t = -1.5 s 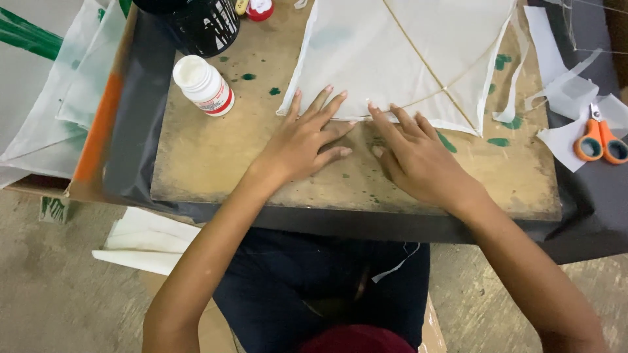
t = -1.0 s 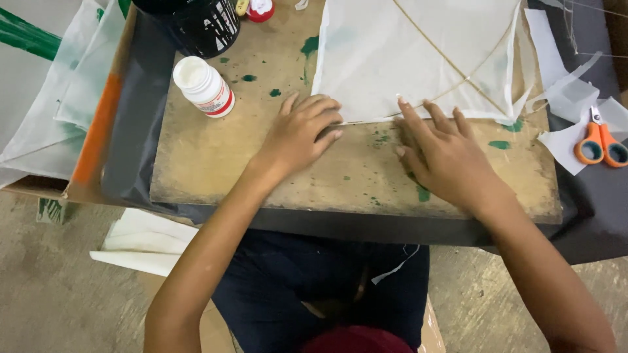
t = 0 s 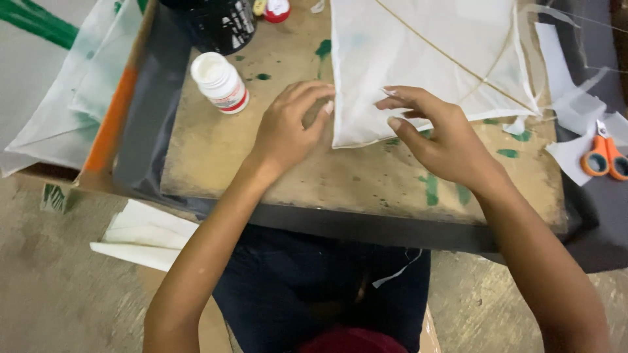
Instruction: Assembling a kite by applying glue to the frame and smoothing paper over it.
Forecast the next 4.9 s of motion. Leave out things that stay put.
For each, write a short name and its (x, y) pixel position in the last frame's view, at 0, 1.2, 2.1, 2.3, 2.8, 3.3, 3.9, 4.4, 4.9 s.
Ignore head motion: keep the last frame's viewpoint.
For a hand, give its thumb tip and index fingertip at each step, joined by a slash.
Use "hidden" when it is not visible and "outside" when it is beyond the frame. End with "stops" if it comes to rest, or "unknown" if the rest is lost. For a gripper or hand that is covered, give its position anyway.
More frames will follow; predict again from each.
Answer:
white glue jar with red label: (221, 83) (237, 103) (246, 115) (245, 114) (245, 113) (243, 110) (239, 104) (230, 87) (230, 87)
left hand: (328, 109)/(336, 95) (207, 73)/(231, 65) (226, 85)/(250, 85) (218, 83)/(245, 85) (216, 83)/(244, 83) (207, 81)/(241, 80) (192, 75)/(234, 75) (184, 81)/(169, 40) (344, 122)/(342, 105)
right hand: (393, 124)/(382, 90) (258, 136)/(243, 124) (261, 166)/(259, 134) (260, 169)/(255, 139) (263, 161)/(252, 130) (256, 167)/(237, 138) (261, 143)/(239, 120) (311, 109)/(274, 86) (414, 148)/(384, 120)

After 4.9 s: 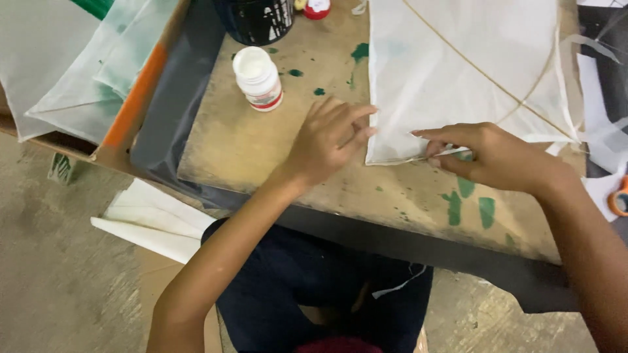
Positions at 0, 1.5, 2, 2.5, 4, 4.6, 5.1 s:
left hand: (375, 131)/(374, 114) (373, 149)/(384, 113) (369, 151)/(373, 125) (367, 156)/(374, 127) (384, 137)/(376, 99) (383, 122)/(388, 79) (362, 144)/(372, 85)
right hand: (440, 166)/(412, 133) (402, 200)/(412, 174) (387, 200)/(379, 167) (386, 199)/(382, 171) (431, 144)/(416, 123) (419, 138)/(402, 124) (389, 181)/(371, 146)

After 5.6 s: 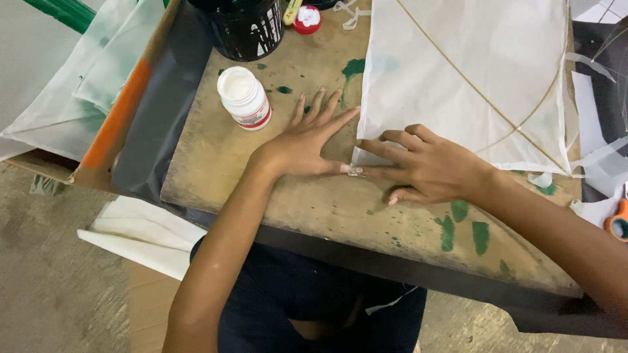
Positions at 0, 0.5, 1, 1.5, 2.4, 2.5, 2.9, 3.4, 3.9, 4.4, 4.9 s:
white paper kite with bamboo frame: (463, 78) (463, 83) (460, 80) (497, 128) (498, 118) stops
left hand: (349, 173)/(361, 109) (350, 174)/(357, 104) (350, 172)/(361, 98) (361, 118)/(360, 87) (351, 113)/(344, 89) (349, 110)/(344, 87) (344, 108)/(343, 79) (346, 108)/(342, 77) (348, 104)/(347, 76) (348, 94)/(348, 78) (229, 92)/(236, 84)
right hand: (385, 204)/(359, 171) (407, 209)/(383, 176) (461, 183)/(448, 136) (392, 184)/(388, 148) (374, 190)/(370, 142) (374, 190)/(369, 143) (377, 202)/(375, 150) (414, 216)/(408, 174) (449, 205)/(430, 171) (424, 192)/(412, 151) (303, 145)/(282, 109)

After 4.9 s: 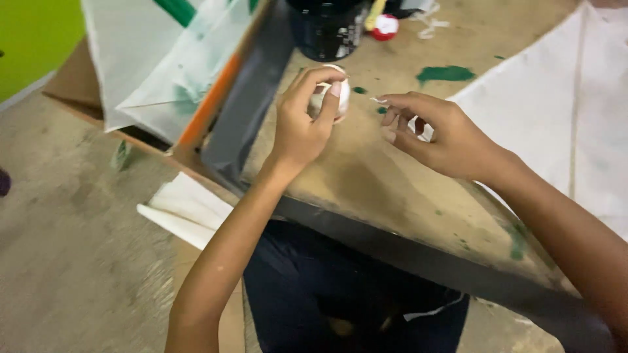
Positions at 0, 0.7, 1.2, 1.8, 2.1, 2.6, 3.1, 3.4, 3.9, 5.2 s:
white glue jar with red label: (330, 93) (360, 119) (360, 125) (359, 123) (354, 115) (334, 91) stops
left hand: (337, 84)/(344, 77) (347, 84)/(364, 87) (350, 94)/(364, 93) (346, 95)/(361, 90) (336, 84)/(353, 81) (322, 76)/(325, 39) (471, 138)/(476, 120) (469, 159)/(476, 132) (469, 183)/(482, 142) (479, 193)/(483, 176)
right hand: (390, 139)/(377, 104) (376, 160)/(366, 134) (375, 170)/(370, 146) (367, 172)/(360, 141) (376, 163)/(362, 133) (451, 144)/(429, 116) (506, 189)/(491, 153) (509, 193)/(494, 158) (504, 189)/(496, 152) (517, 183)/(511, 142)

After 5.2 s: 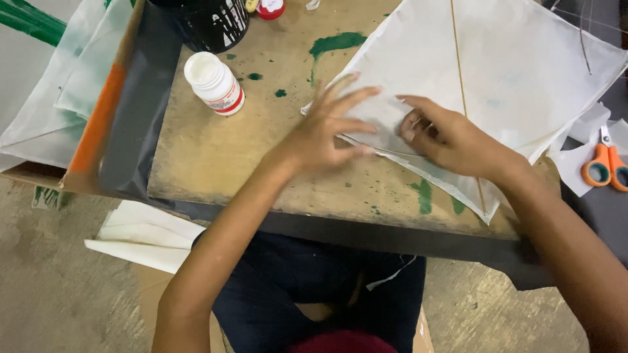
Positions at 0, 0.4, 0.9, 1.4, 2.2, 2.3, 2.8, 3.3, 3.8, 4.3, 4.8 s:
left hand: (375, 158)/(378, 141) (328, 99)/(326, 80) (308, 96)/(310, 75) (308, 98)/(309, 75) (307, 97)/(309, 75) (306, 97)/(310, 76) (301, 98)/(314, 78) (350, 131)/(351, 103) (342, 136)/(350, 116) (323, 142)/(334, 104) (321, 124)/(337, 103)
right hand: (406, 141)/(394, 101) (362, 188)/(356, 138) (330, 175)/(322, 122) (357, 184)/(341, 134) (367, 193)/(350, 133) (369, 194)/(352, 135) (388, 171)/(383, 140) (399, 157)/(387, 122) (413, 154)/(396, 116) (415, 155)/(393, 115) (369, 153)/(358, 111)

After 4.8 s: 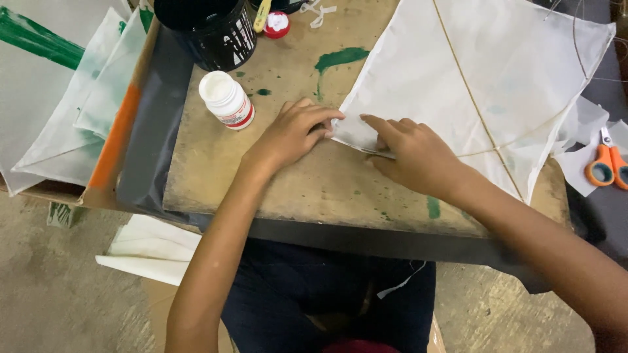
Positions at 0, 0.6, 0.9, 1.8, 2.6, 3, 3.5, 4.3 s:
left hand: (331, 135)/(345, 115) (332, 139)/(339, 87) (334, 133)/(338, 85) (366, 140)/(357, 87) (391, 152)/(383, 94) (377, 144)/(371, 89) (351, 138)/(342, 89) (328, 128)/(316, 83)
right hand: (378, 161)/(366, 121) (392, 153)/(374, 116) (397, 150)/(384, 113) (410, 162)/(405, 117) (408, 160)/(404, 113) (402, 157)/(400, 112) (393, 151)/(396, 106) (354, 140)/(359, 99)

